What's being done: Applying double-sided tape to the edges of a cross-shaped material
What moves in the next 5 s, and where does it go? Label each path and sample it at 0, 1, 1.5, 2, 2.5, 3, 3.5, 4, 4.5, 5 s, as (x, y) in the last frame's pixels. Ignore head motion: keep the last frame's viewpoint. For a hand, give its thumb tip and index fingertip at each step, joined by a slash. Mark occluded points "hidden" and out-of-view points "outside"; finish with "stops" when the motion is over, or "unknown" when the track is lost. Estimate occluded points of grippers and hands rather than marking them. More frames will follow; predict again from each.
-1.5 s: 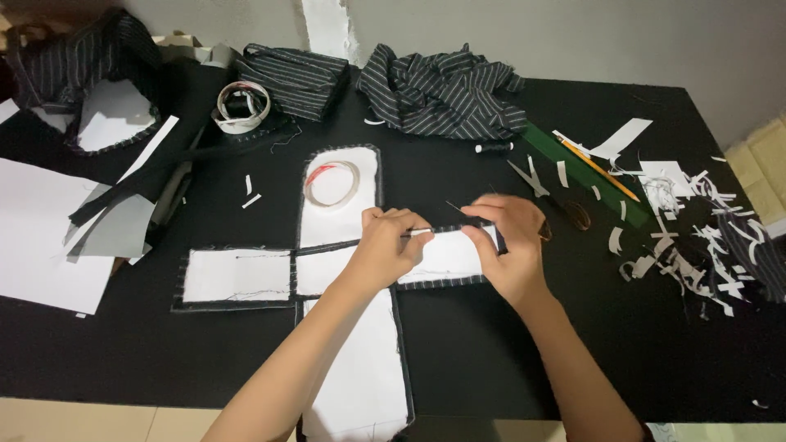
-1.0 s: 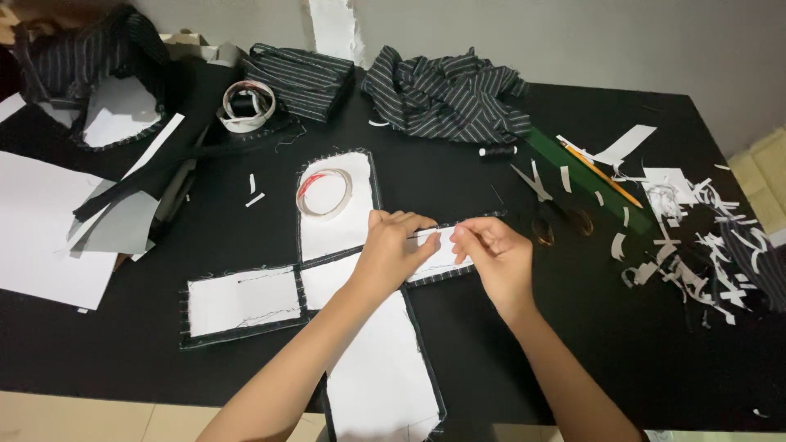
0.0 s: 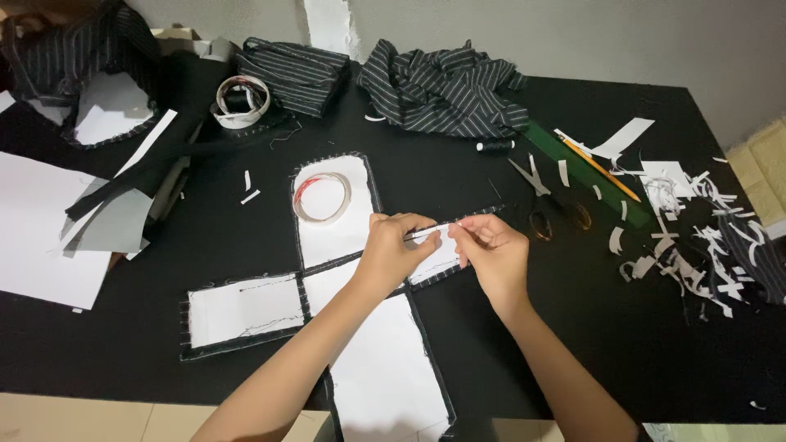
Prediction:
cross-shaped white panel with striped fabric edging: (351, 285) (350, 285) (335, 291) (324, 295) stops
thin roll of double-sided tape: (322, 198) (318, 197) (306, 203) (293, 204) stops
small white tape strip: hidden hidden hidden hidden hidden (464, 189) (437, 224) (439, 226) (439, 227) hidden
right hand: (453, 228)/(457, 227) (477, 211)/(508, 203) (455, 227)/(461, 234) (544, 163)/(548, 163) (537, 165)/(533, 165) (473, 191)/(471, 186) (446, 221)/(448, 221) (449, 226)/(450, 224) (448, 224)/(450, 222) (442, 227)/(445, 220)

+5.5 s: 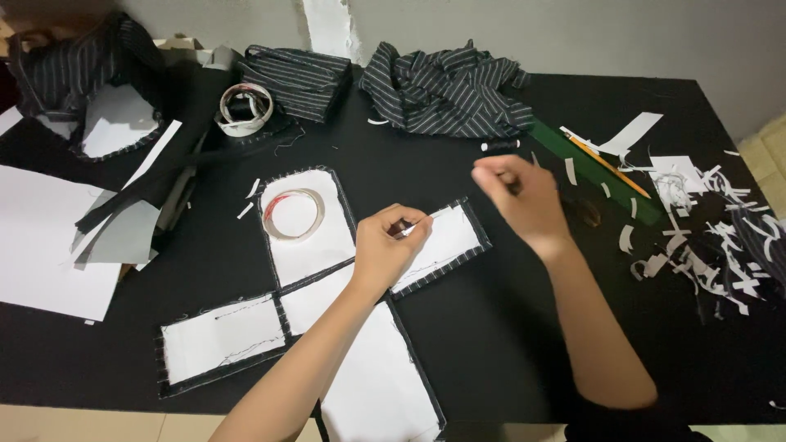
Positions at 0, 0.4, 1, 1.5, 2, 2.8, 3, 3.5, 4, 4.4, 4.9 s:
cross-shaped white panel with striped fabric edging: (333, 297) (333, 298) (334, 297) (332, 299) (330, 298) (357, 275) (359, 270) (374, 267) (377, 277) (373, 270) (370, 265)
thin roll of double-sided tape: (293, 214) (295, 215) (294, 213) (294, 213) (289, 216) (311, 204) (307, 202) (319, 200) (331, 211) (317, 207) (309, 206)
left hand: (430, 226)/(430, 225) (431, 227)/(433, 224) (433, 226)/(432, 227) (429, 219)/(436, 227) (432, 225)/(436, 231) (397, 242)/(394, 239) (402, 235)/(395, 229) (415, 228)/(410, 227) (413, 235)/(414, 232) (407, 227)/(408, 226) (412, 227)/(408, 230)
right hand: (472, 173)/(475, 163) (436, 219)/(438, 209) (444, 214)/(442, 213) (442, 209)/(442, 208) (434, 214)/(438, 212) (458, 193)/(465, 184) (422, 212)/(419, 205) (423, 216)/(429, 219) (422, 226)/(427, 227) (411, 226)/(417, 223) (416, 230)/(420, 231)

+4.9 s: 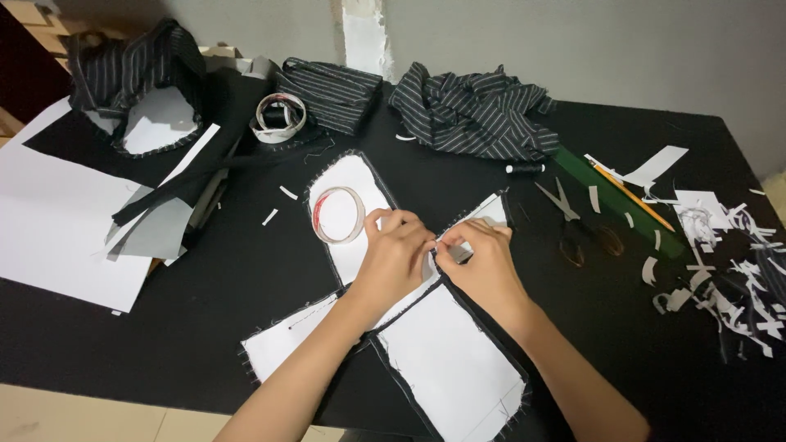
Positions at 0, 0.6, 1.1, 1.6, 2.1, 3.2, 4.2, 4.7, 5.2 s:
right hand: (441, 246)/(445, 247) (447, 249)/(448, 255) (447, 250)/(446, 255) (448, 252)/(449, 258) (450, 247)/(449, 256) (441, 251)/(444, 247) (534, 202)/(527, 205) (571, 190)/(577, 186) (457, 232)/(458, 233)

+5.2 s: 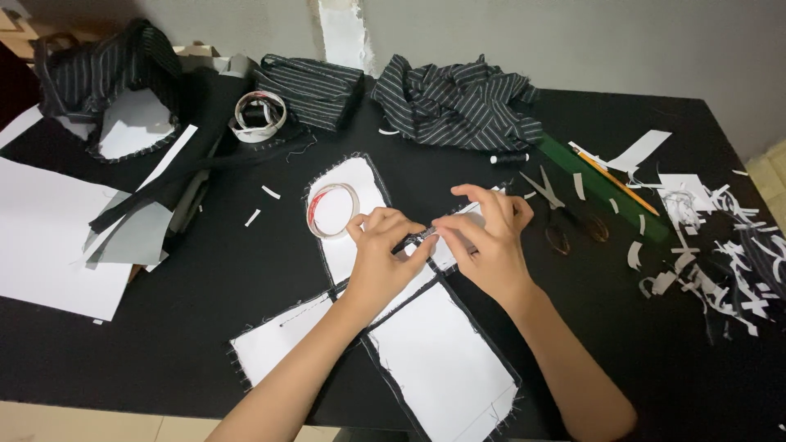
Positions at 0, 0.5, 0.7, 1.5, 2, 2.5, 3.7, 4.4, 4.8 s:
cross-shaped white panel with striped fabric edging: (386, 277) (386, 277) (386, 276) (387, 277) (391, 281) (388, 281) (361, 269) (359, 279) (359, 278)
thin roll of double-sided tape: (333, 210) (333, 210) (333, 210) (335, 209) (340, 210) (336, 211) (329, 190) (341, 194) (339, 194)
left hand: (434, 240)/(426, 237) (433, 237)/(422, 233) (436, 236)/(427, 229) (433, 236)/(433, 230) (438, 241)/(439, 237) (435, 237)/(433, 230) (437, 234)/(439, 232) (439, 249)/(440, 244) (415, 217)/(431, 234)
right hand: (440, 225)/(441, 225) (445, 225)/(447, 220) (449, 220)/(450, 218) (439, 229)/(438, 227) (445, 234)/(442, 233) (442, 226)/(443, 218) (448, 237)/(445, 231) (446, 247)/(448, 244) (450, 243)/(450, 238)

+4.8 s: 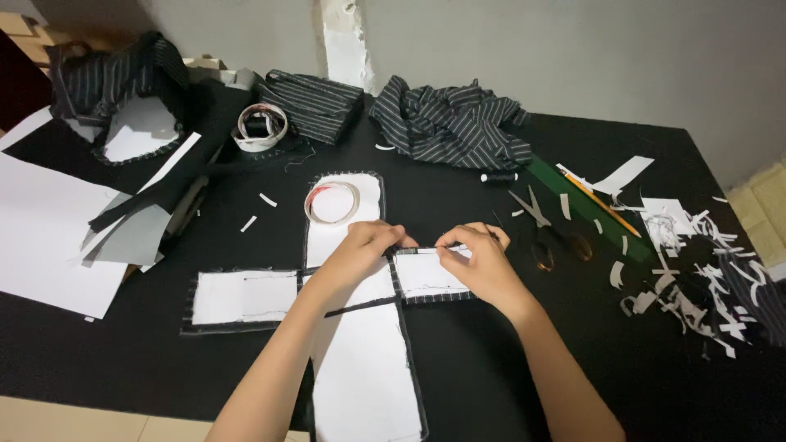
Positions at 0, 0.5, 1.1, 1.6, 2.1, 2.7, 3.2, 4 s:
cross-shaped white panel with striped fabric edging: (348, 285) (350, 290) (351, 273) (350, 273) (351, 271) (357, 267) (353, 264) (350, 276)
thin roll of double-sided tape: (333, 203) (324, 209) (326, 196) (333, 191) (339, 188) (347, 183) (347, 183) (331, 192)
left hand: (404, 227)/(419, 244) (421, 256)/(420, 246) (429, 246)/(421, 248) (429, 244)/(424, 250) (424, 246)/(421, 251) (423, 241)/(418, 246) (329, 195)/(327, 201) (423, 238)/(419, 236)
right hand: (438, 254)/(438, 250) (437, 250)/(437, 246) (438, 243)/(436, 242) (438, 239)/(435, 242) (438, 238)/(437, 243) (443, 235)/(440, 238) (447, 232)/(445, 235) (443, 234)/(444, 231)

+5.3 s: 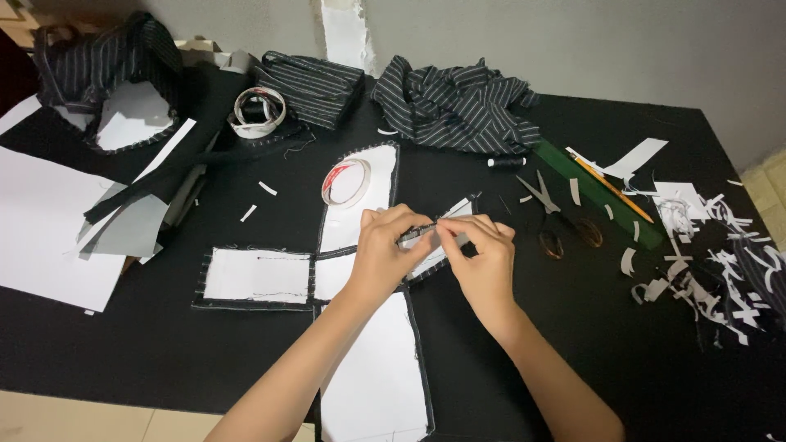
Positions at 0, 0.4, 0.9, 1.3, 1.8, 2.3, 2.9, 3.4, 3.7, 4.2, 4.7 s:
cross-shaped white panel with striped fabric edging: (361, 273) (361, 274) (358, 273) (347, 275) (351, 277) (351, 279) (350, 281) (349, 283) (341, 273) (343, 275) (335, 277)
thin roll of double-sided tape: (345, 183) (352, 183) (345, 180) (326, 185) (333, 185) (331, 188) (332, 191) (332, 191) (304, 189) (309, 191) (302, 192)
white tape backing strip: hidden hidden hidden hidden hidden hidden (435, 225) (453, 222) (642, 195) (613, 242) (613, 242)
right hand: (443, 227)/(437, 224) (446, 232)/(442, 229) (440, 230)/(438, 232) (468, 215)/(462, 213) (439, 233)/(432, 235) (434, 231)/(432, 234) (437, 231)/(436, 232) (463, 222)/(458, 223) (612, 190)/(606, 199) (461, 221)/(463, 218) (447, 228)/(447, 228)

